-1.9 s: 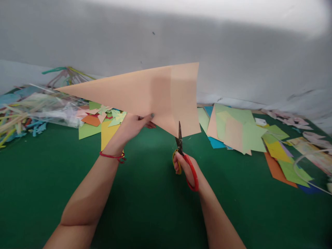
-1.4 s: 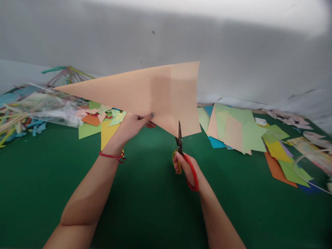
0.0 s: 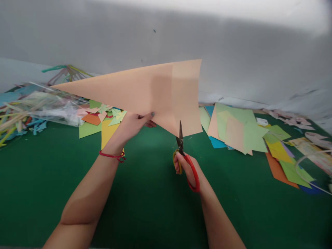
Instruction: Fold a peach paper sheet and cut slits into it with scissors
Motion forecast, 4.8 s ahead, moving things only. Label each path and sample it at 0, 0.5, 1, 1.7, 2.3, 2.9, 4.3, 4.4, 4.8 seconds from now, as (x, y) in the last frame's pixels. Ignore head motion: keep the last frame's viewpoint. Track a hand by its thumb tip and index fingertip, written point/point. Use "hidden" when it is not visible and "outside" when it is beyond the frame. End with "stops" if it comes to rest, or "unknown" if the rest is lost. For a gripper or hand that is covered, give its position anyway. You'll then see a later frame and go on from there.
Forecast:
folded peach paper sheet: (153, 93) (153, 93) (152, 92) (152, 92) (152, 92) (151, 91) (147, 85) stops
right hand: (177, 151)/(176, 163) (176, 151)/(176, 163) (177, 151)/(176, 163) (176, 152)/(177, 163) (177, 152)/(177, 164) (177, 153)/(180, 165) (177, 155)/(180, 163) (176, 156)/(178, 161) (180, 158)/(174, 159)

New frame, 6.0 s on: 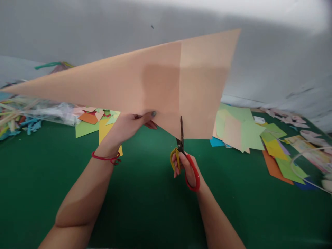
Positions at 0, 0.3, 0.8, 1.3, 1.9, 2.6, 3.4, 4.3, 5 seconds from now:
folded peach paper sheet: (152, 83) (154, 89) (154, 93) (155, 94) (154, 93) (153, 92) (152, 87) (157, 104) (156, 103)
left hand: (155, 113)/(154, 126) (156, 115)/(156, 125) (156, 118)/(157, 126) (157, 118)/(157, 125) (157, 118)/(157, 126) (158, 117)/(157, 127) (156, 118)/(155, 130) (160, 129)/(160, 137) (160, 130)/(159, 136)

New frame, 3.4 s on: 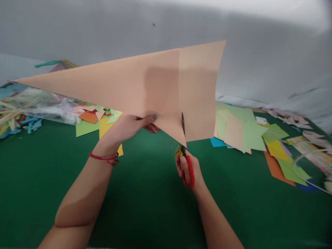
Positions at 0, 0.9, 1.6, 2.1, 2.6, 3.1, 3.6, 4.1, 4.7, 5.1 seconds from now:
folded peach paper sheet: (154, 86) (158, 102) (157, 102) (156, 101) (153, 96) (156, 99) (157, 102) (158, 105) (159, 110) (159, 112)
left hand: (157, 117)/(156, 130) (161, 129)/(161, 137) (161, 129)/(160, 136) (160, 129)/(159, 136) (158, 119)/(157, 139) (160, 125)/(158, 138) (160, 127)/(159, 137) (161, 131)/(160, 141) (162, 134)/(160, 145) (163, 135)/(162, 147)
right hand: (179, 156)/(178, 163) (179, 154)/(173, 158) (177, 155)/(175, 162) (178, 156)/(179, 165) (177, 156)/(179, 165) (179, 153)/(178, 162) (177, 159)/(173, 153) (176, 156)/(175, 160) stops

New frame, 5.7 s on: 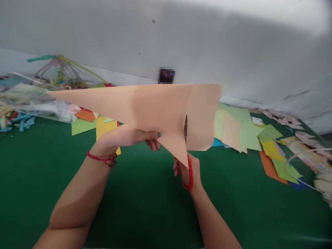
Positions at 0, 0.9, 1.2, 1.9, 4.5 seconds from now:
folded peach paper sheet: (158, 111) (159, 111) (159, 112) (161, 115) (170, 115)
left hand: (162, 135)/(161, 146) (162, 135)/(162, 144) (162, 137)/(163, 145) (164, 139)/(163, 148) (156, 116)/(157, 136)
right hand: (176, 157)/(175, 161) (174, 153)/(170, 148) (174, 155)/(170, 152) (176, 154)/(171, 154) (178, 157)/(180, 165)

